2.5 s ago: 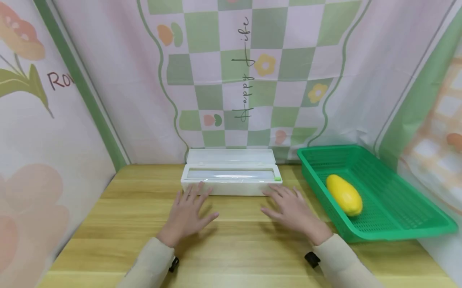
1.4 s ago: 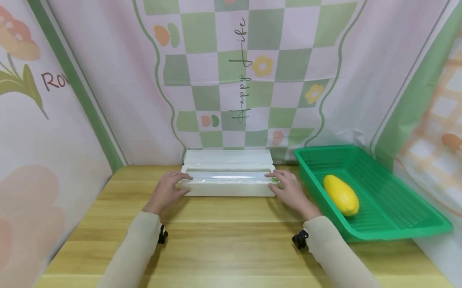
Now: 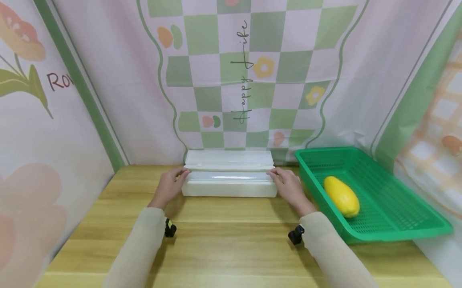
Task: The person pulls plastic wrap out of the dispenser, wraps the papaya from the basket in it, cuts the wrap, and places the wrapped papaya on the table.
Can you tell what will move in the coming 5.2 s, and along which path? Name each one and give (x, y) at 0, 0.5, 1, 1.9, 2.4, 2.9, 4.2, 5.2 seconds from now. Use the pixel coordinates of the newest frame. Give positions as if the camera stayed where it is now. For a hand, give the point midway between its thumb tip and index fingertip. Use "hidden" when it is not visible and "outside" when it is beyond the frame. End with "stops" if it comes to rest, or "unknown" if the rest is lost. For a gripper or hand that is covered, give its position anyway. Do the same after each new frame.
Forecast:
clear plastic wrap sheet: (230, 175) (229, 172) (230, 170) (230, 165) (231, 162) (230, 158) (230, 149) (230, 145)
left hand: (199, 171) (199, 166) (197, 162) (196, 151) (194, 145) (192, 141) (186, 122) (180, 114)
right hand: (279, 173) (279, 168) (280, 164) (283, 154) (285, 148) (287, 143) (293, 125) (298, 112)

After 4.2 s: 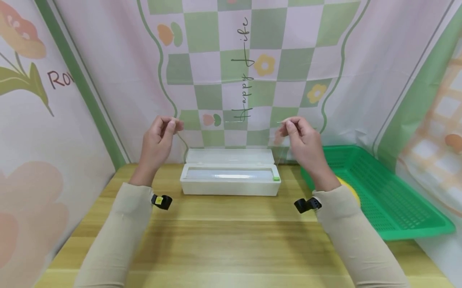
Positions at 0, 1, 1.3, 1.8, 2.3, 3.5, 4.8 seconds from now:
clear plastic wrap sheet: (230, 148) (231, 144) (231, 144) (231, 145) (231, 147) (231, 162) (232, 211)
left hand: (186, 121) (180, 112) (179, 113) (177, 113) (175, 121) (183, 148) (190, 245)
right hand: (294, 123) (299, 110) (301, 112) (303, 113) (309, 122) (309, 154) (296, 239)

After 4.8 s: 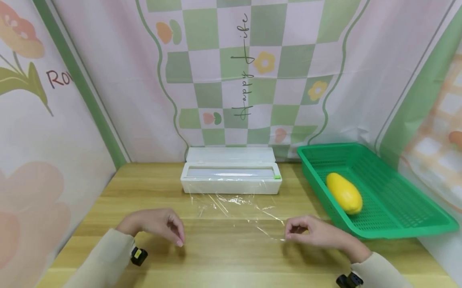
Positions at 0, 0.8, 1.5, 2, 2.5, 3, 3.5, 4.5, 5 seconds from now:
yellow papaya: (344, 193) (344, 193) (344, 193) (344, 193) (344, 193) (343, 195) (346, 179) (263, 199) (237, 229)
clear plastic wrap sheet: (232, 210) (233, 226) (232, 230) stops
left hand: (191, 244) (199, 243) (203, 238) stops
right hand: (297, 238) (293, 256) (294, 261) (309, 207) (350, 173) (356, 185) (356, 169) (271, 191) (244, 222)

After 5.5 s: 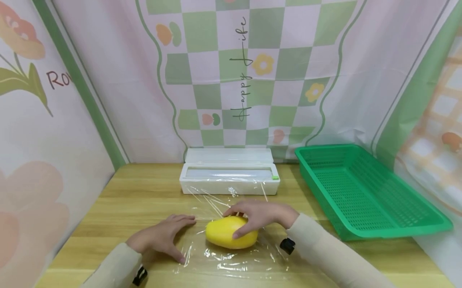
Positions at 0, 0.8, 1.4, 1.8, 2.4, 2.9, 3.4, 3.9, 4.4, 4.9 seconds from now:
yellow papaya: (232, 232) (231, 231) (231, 233) (231, 233) (231, 233) (231, 233) (231, 233) (231, 233) (233, 225) (231, 219)
clear plastic wrap sheet: (231, 231) (231, 231) (231, 231) (231, 231) (231, 231) (231, 231) (231, 229) (232, 221) (233, 215) (231, 211)
left hand: (201, 239) (201, 238) (200, 244) (199, 243) (196, 247) (193, 270) (192, 265) (196, 249) (200, 224) (203, 213)
right hand: (238, 226) (245, 225) (274, 239) (284, 262) (286, 268) (292, 277) (293, 273) (293, 249) (287, 226) (279, 216)

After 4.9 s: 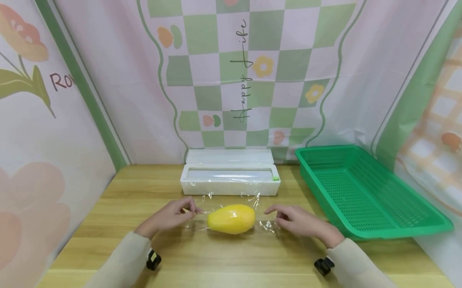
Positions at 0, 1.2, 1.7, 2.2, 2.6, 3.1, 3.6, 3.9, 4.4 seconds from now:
yellow papaya: (232, 219) (232, 220) (231, 219) (232, 215) (232, 220) (231, 217) (231, 215) (231, 214) (232, 207)
clear plastic wrap sheet: (232, 212) (233, 213) (231, 211) (232, 209) (231, 211) (231, 209) (231, 207) (231, 206) (232, 202)
left hand: (204, 214) (221, 219) (224, 216) (227, 218) (226, 219) (227, 218) (229, 217) (230, 213) (227, 208)
right hand: (280, 217) (276, 208) (258, 220) (256, 217) (257, 223) (254, 221) (254, 216) (253, 215) (254, 208)

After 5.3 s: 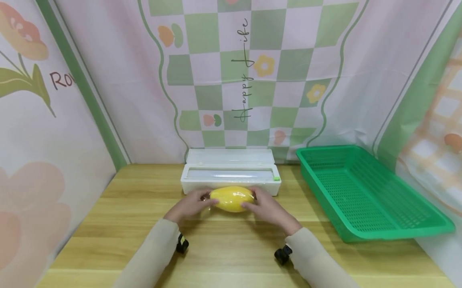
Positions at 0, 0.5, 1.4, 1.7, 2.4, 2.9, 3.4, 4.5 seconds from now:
left hand: (228, 198) (226, 195) (235, 197) (235, 198) (237, 197) (255, 186) (278, 181) (285, 179)
right hand: (252, 196) (250, 196) (252, 194) (263, 187) (279, 175) unknown

